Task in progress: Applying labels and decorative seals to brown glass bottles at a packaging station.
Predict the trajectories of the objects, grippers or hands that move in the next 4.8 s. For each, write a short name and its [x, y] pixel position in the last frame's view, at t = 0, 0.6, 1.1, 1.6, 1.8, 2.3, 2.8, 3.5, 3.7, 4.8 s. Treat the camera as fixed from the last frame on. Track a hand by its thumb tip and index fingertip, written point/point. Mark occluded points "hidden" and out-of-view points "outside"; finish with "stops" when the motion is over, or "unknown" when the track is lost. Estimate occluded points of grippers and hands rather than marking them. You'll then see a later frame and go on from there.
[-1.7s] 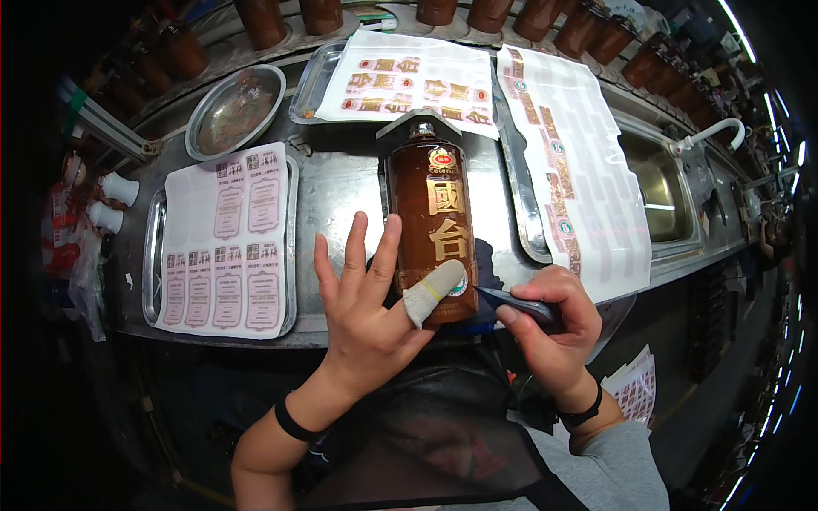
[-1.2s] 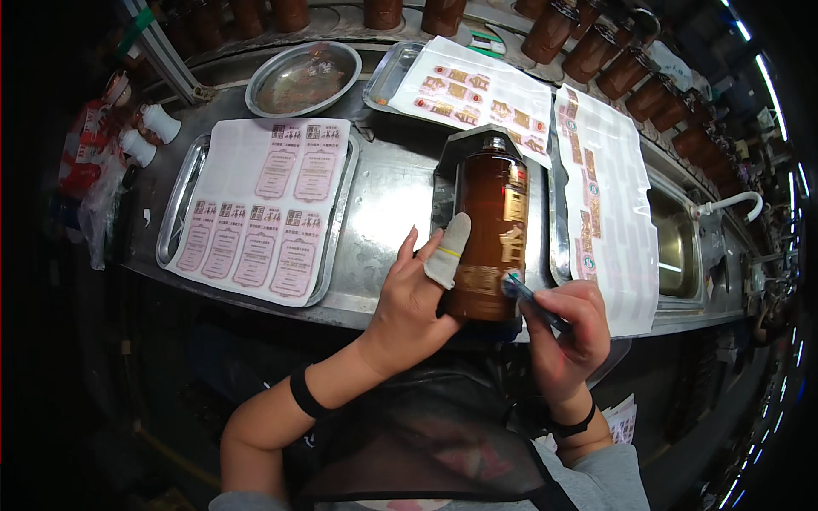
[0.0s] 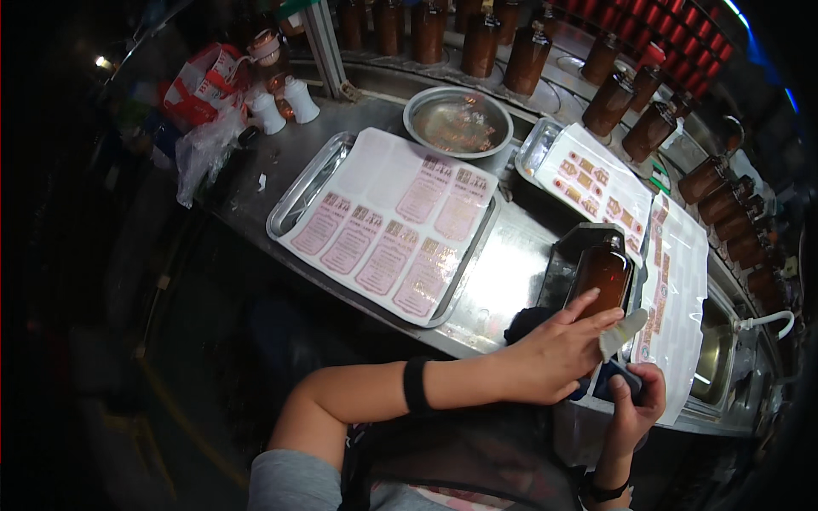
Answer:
brown glass bottle with gold lettering: [598, 291] [592, 307] [592, 307] [592, 307] [591, 306] [593, 301] [600, 304] stops
dark blue squeegee: [617, 382] [624, 370] [625, 357] hidden hidden hidden hidden hidden hidden hidden
translucent pink text label: [423, 189] [413, 193] [368, 181] [362, 156] [435, 193] [622, 321] [597, 301] stops
left hand: [587, 373]/[608, 339] [414, 171]/[377, 143] [366, 155]/[348, 139] [354, 142]/[355, 123] [409, 192]/[422, 159] [612, 290]/[622, 246] [588, 253]/[599, 217] [581, 322]/[603, 257] [578, 322]/[604, 266] [577, 320]/[605, 264]
right hand: [614, 380]/[630, 373] [630, 360]/[643, 356] [632, 347]/[643, 344] [609, 371]/[624, 347] [569, 383]/[611, 323] [573, 379]/[615, 322] [588, 344]/[613, 295] [598, 334]/[625, 276] [601, 333]/[620, 283] [599, 333]/[618, 282]

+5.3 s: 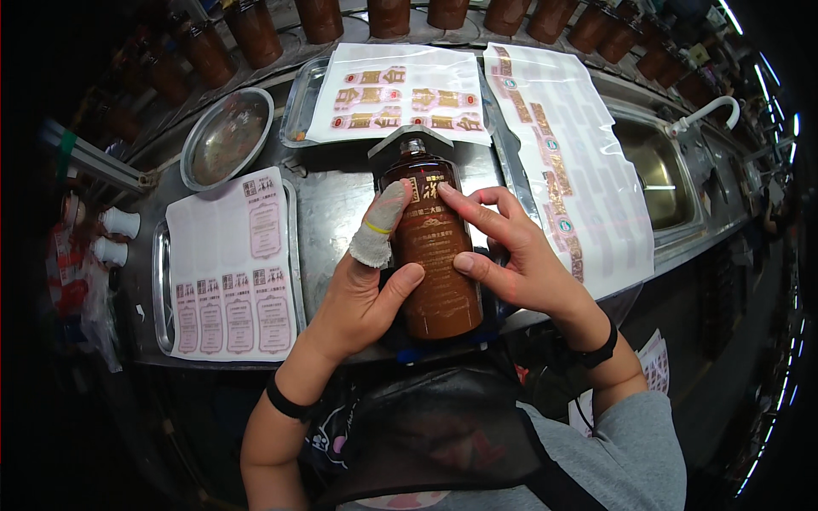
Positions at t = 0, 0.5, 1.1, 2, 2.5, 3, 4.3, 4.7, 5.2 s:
brown glass bottle with gold lettering: [429, 245] [430, 246] [431, 243] [428, 245] [429, 243] [428, 242] [414, 240] [414, 240] [427, 247]
dark blue squeegee: hidden hidden hidden hidden hidden hidden [407, 332] [450, 323] [467, 150]
left hand: [420, 269]/[405, 191] [423, 269]/[406, 191] [418, 278]/[396, 195] [423, 280]/[407, 201] [432, 296]/[401, 204] [436, 302]/[393, 202] [375, 321]/[333, 236] [389, 308]/[351, 228] [402, 292]/[367, 218]
right hand: [457, 269]/[446, 193] [457, 266]/[447, 191] [460, 267]/[449, 190] [455, 270]/[444, 193] [460, 277]/[447, 202] [474, 263]/[463, 195] [428, 343]/[403, 342] [449, 283]/[447, 270] [470, 179]/[481, 163]

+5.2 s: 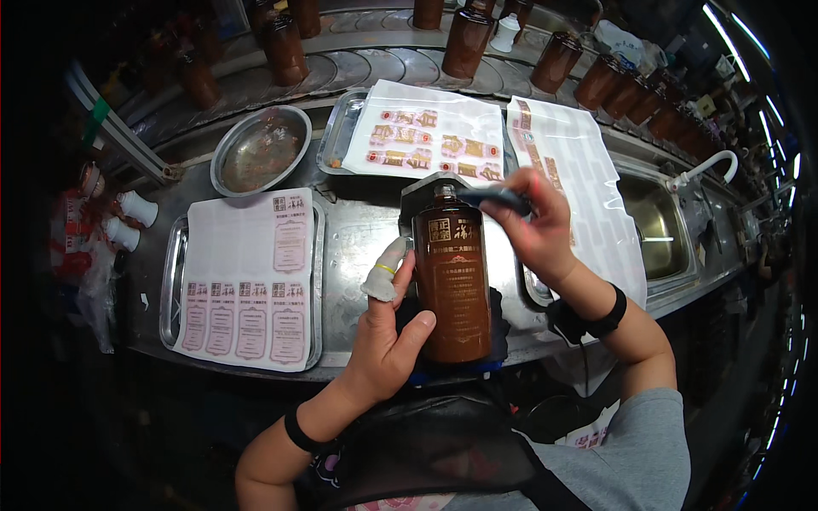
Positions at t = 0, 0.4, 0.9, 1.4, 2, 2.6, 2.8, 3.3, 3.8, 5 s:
brown glass bottle with gold lettering: [452, 280] [455, 278] [454, 271] [452, 281] [461, 277] [190, 502] outside outside outside hidden
dark blue squeegee: [492, 199] [475, 282] [487, 320] [472, 241] hidden hidden hidden hidden hidden hidden
translucent pink text label: [456, 275] [456, 275] [456, 275] [456, 275] [472, 265] hidden hidden hidden hidden hidden
left hand: [421, 318]/[396, 249] [419, 310]/[403, 251] [439, 344]/[445, 297] [383, 204]/[386, 197] [468, 155]/[433, 155] [160, 466]/[157, 465] [188, 501]/outside outside outside [272, 141]/[248, 121]
right hand: [491, 225]/[504, 211] [497, 313]/[493, 299] [480, 322]/[486, 305] [484, 252]/[484, 237] [484, 342]/[493, 265] [323, 416]/[239, 414] [288, 440]/[227, 432] [439, 279]/[433, 269] [456, 223]/[450, 221] [545, 57]/[589, 43]

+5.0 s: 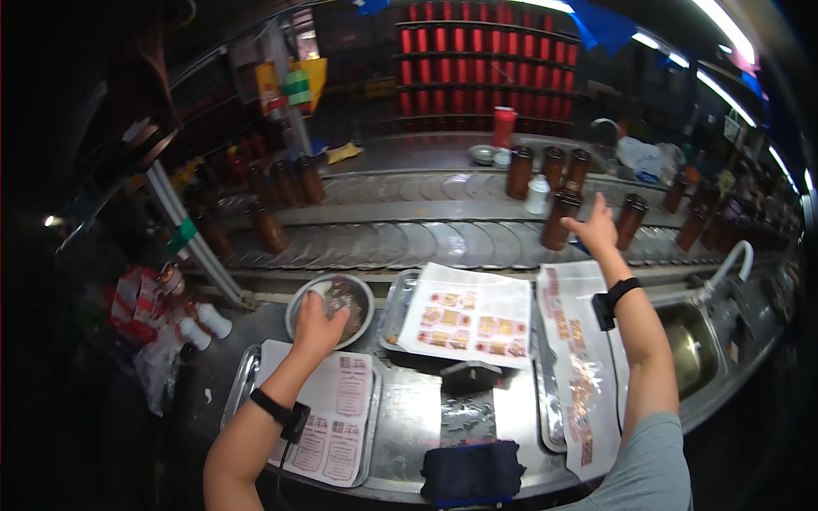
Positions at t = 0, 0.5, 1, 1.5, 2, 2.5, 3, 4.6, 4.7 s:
brown glass bottle: [560, 221] [585, 225] [612, 246] [556, 348] [480, 433] [472, 445] [473, 463] [487, 429] [487, 429]
brown glass bottle: [267, 227] [289, 224] [315, 222] [224, 299] [219, 326] [220, 336] stops
left hand: [340, 309]/[321, 288] [281, 220]/[252, 207] [325, 204]/[297, 194] [221, 276]/[196, 267] [213, 299]/[188, 295] [233, 321]/[210, 310] [469, 453]/[483, 431] [236, 398]/[232, 392] [237, 399]/[233, 393]
right hand: [565, 222]/[602, 195] [584, 207]/[611, 200] [635, 229]/[646, 210] [611, 343]/[604, 275] [510, 431]/[507, 353] [496, 426]/[481, 375] [502, 439]/[494, 396] [522, 417]/[522, 387] [521, 416]/[521, 386]

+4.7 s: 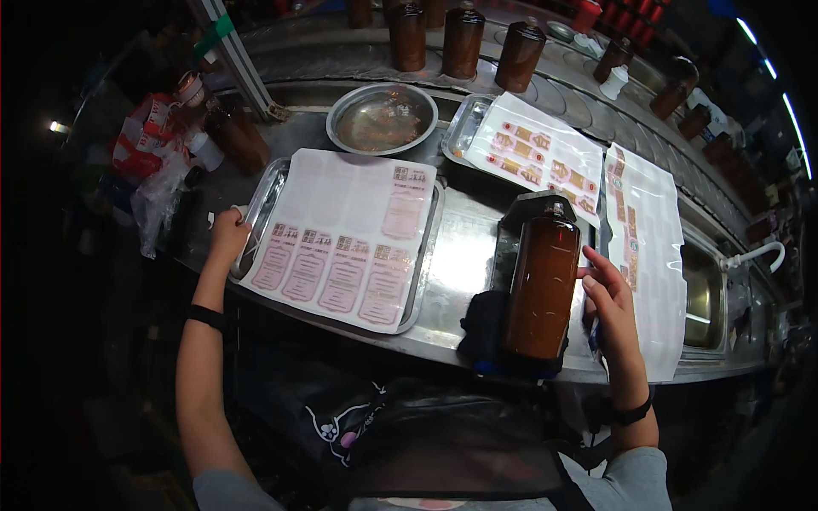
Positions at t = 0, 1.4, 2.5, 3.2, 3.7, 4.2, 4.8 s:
dark blue squeegee: hidden hidden hidden [626, 192] [685, 321] [701, 262] [605, 244]
brown glass bottle: [543, 286] [535, 291] stops
brown glass bottle: [238, 137] [243, 152] [250, 148] stops
metal tray with pink label sheet: [339, 239] [371, 245] stops
left hand: [246, 225]/[243, 217] [240, 140]/[213, 123] [533, 335]/[507, 263] [532, 343]/[509, 271] stops
right hand: [586, 280]/[586, 248] [555, 306]/[570, 260] [595, 192]/[606, 188] [610, 157]/[618, 155] [686, 308]/[683, 315] [692, 227]/[687, 243] [595, 206]/[600, 209]

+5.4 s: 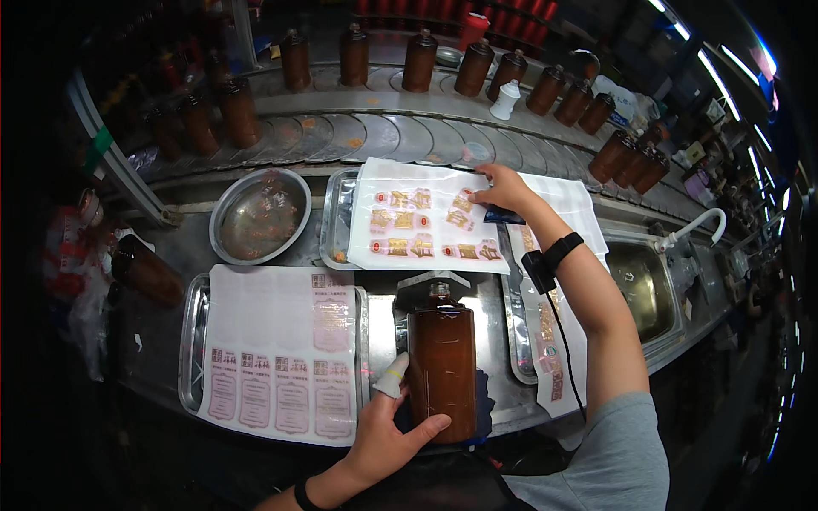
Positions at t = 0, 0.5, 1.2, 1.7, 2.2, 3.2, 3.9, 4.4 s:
dark blue squeegee: [504, 215] [499, 197] hidden hidden hidden hidden hidden hidden
gold character decal with red emblem: [464, 210] [474, 192] [462, 386] [439, 357] [439, 351] [439, 344] [441, 343] [440, 337]
left hand: [445, 419]/[405, 359] [449, 422]/[408, 359] [432, 405]/[401, 343] [444, 373]/[408, 320] [437, 371]/[405, 321] [438, 388]/[403, 328] [437, 387]/[402, 330] unknown
right hand: [473, 190]/[483, 170] [472, 176]/[477, 178] [505, 341]/[508, 330] [448, 314]/[447, 304] [454, 380]/[445, 312] [456, 390]/[442, 329] [455, 393]/[447, 327] [453, 389]/[444, 323]

